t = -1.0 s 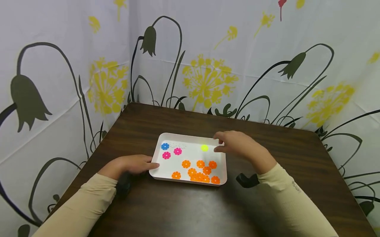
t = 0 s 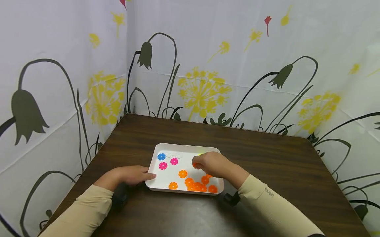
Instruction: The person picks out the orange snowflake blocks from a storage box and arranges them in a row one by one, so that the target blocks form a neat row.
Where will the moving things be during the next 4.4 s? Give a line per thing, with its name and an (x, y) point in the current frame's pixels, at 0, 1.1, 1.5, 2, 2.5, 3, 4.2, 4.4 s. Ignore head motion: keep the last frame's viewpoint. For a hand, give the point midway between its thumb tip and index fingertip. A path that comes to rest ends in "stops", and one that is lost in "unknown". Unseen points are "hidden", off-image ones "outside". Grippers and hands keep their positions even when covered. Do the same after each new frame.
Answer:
orange snowflake block: (197, 165) (239, 168) (237, 172) stops
right hand: (189, 167) (232, 167) (229, 169) (228, 167) (216, 156) (198, 170) (201, 169) (202, 170)

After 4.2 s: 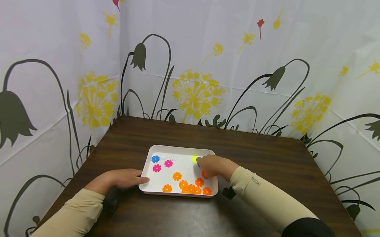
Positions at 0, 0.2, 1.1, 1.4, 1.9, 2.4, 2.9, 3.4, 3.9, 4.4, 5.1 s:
orange snowflake block: (204, 174) (204, 173) (250, 145) (262, 144) (263, 144) (245, 174) (239, 174) stops
orange snowflake block: (185, 190) (185, 190) (185, 190) (185, 190) (185, 190) (185, 190) (185, 190) (185, 190) (185, 190) (188, 187) (192, 170)
right hand: (195, 171) (197, 172) (241, 145) (252, 145) (253, 146) (234, 171) (229, 170) (207, 150) (181, 179) (183, 182) (187, 171)

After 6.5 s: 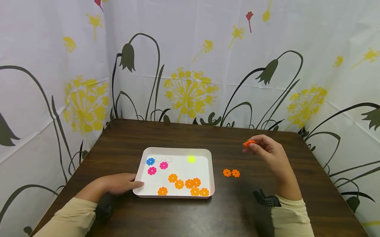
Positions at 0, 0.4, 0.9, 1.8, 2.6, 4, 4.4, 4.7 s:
orange snowflake block: (249, 143) (256, 140) (256, 142) (245, 173) stops
right hand: (241, 144) (246, 142) (246, 141) (235, 171) (228, 160) (186, 185) (185, 182) (179, 185)

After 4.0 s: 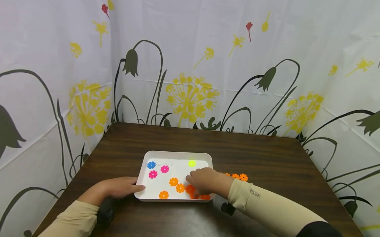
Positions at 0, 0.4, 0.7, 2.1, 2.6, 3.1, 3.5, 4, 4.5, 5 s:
orange snowflake block: (190, 189) (190, 189) (187, 189) (214, 152) (227, 153) (239, 158) (250, 153) (262, 154) (256, 176) (251, 178)
right hand: (187, 188) (186, 185) (180, 188) (204, 154) (217, 155) (229, 157) (238, 150) (251, 150) (246, 172) (243, 175)

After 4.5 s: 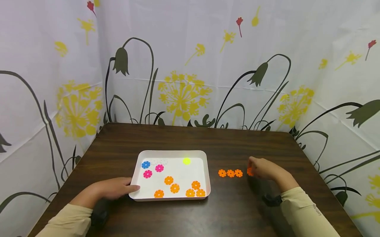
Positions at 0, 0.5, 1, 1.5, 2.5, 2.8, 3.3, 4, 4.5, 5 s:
orange snowflake block: (190, 193) (190, 193) (190, 193) (190, 193) (189, 194) (188, 194) (189, 179) (229, 145) (253, 139) (259, 138)
right hand: (241, 168) (238, 171) (203, 158) (178, 188) (183, 189) (182, 191) (181, 181) (217, 147) (243, 139) (248, 139)

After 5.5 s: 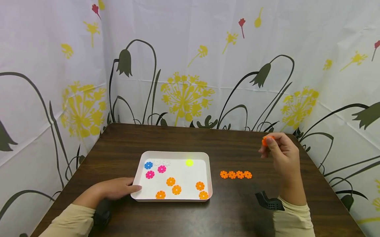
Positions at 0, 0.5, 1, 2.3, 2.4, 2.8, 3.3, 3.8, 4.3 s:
orange snowflake block: (267, 140) (266, 137) (280, 141) (255, 174) stops
orange snowflake block: (200, 186) (200, 186) (200, 186) (200, 186) (200, 186) (198, 181) (195, 176) (214, 151) (246, 141)
right hand: (258, 139) (256, 138) (269, 141) (212, 156) (201, 163) (190, 180) (189, 177) (205, 154) (235, 141)

